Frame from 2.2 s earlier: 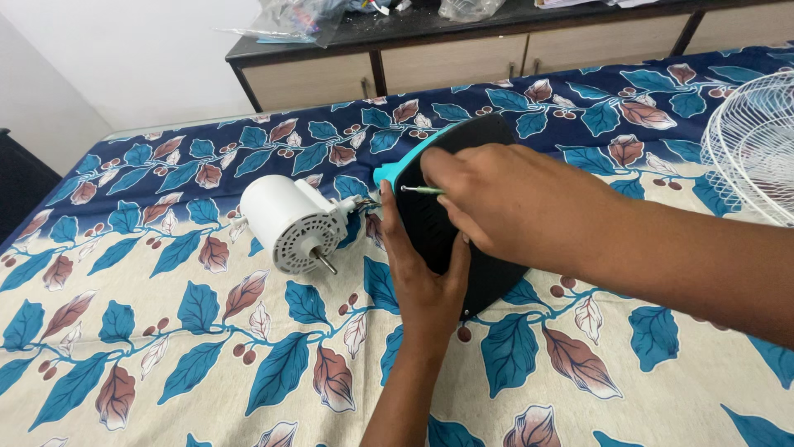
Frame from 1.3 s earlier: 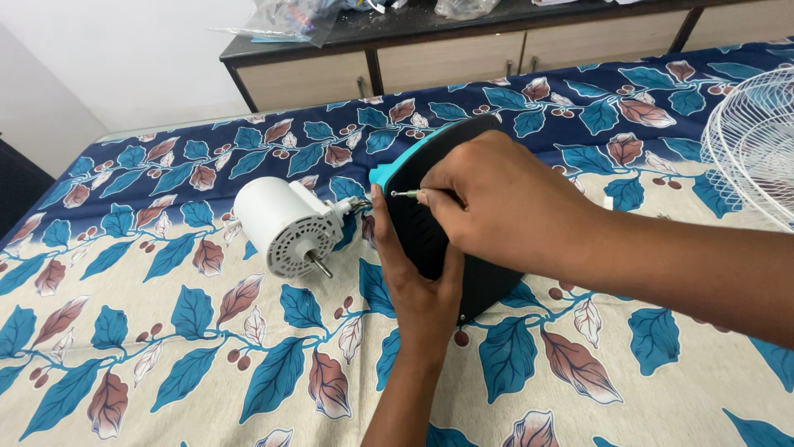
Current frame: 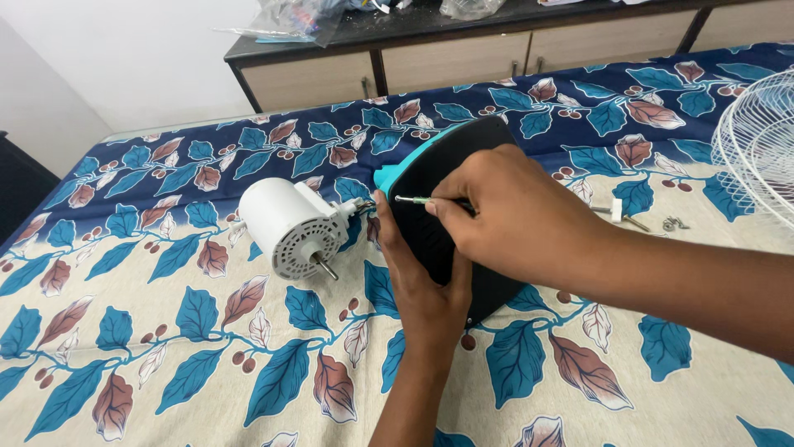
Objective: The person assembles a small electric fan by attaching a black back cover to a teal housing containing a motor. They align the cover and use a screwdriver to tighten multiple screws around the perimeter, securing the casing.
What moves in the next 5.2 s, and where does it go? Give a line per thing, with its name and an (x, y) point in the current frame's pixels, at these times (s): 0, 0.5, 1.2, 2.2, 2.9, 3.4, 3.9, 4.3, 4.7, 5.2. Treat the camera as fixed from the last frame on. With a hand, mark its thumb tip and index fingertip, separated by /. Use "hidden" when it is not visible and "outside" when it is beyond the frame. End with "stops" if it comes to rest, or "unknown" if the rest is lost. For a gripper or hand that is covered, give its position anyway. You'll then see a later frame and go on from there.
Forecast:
green screwdriver: (428, 201) (457, 213) (435, 195) (428, 195) (417, 196) (427, 199) (457, 201) (456, 202) (434, 200) (412, 202)
right hand: (442, 209)/(441, 212) (446, 231)/(442, 207) (461, 215)/(444, 195) (472, 211)/(439, 189) (460, 220)/(431, 188) (430, 200)/(430, 199) (448, 217)/(445, 199) (442, 217)/(443, 202) (442, 219)/(442, 198) (462, 226)/(439, 204)

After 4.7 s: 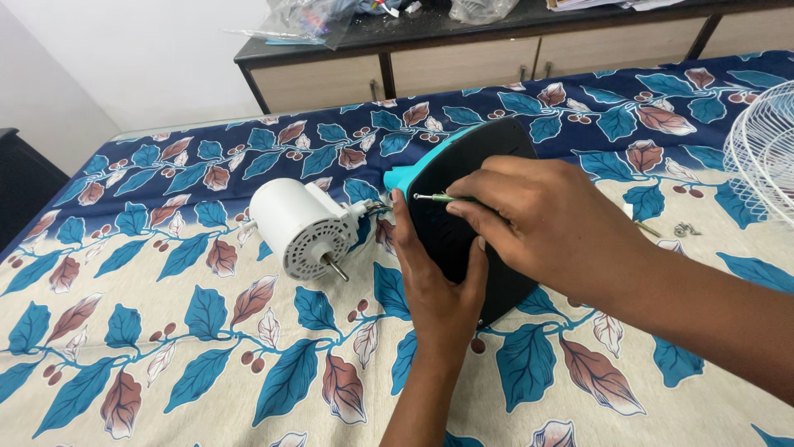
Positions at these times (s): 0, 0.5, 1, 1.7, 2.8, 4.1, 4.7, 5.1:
green screwdriver: (449, 199) (427, 200) (431, 199) (468, 194) (481, 182) (442, 194) (476, 211) (548, 143)
left hand: (480, 242)/(395, 195) (483, 244)/(396, 198) (478, 241)/(395, 194) (479, 243)/(395, 199) (466, 250)/(392, 200) (469, 243)/(400, 196) (470, 242)/(398, 195) (452, 232)/(382, 190)
right hand: (457, 217)/(457, 197) (477, 225)/(453, 202) (450, 206)/(457, 207) (456, 199)/(463, 190) (477, 189)/(473, 169) (453, 215)/(457, 192) (458, 207)/(457, 207) (566, 152)/(554, 172)

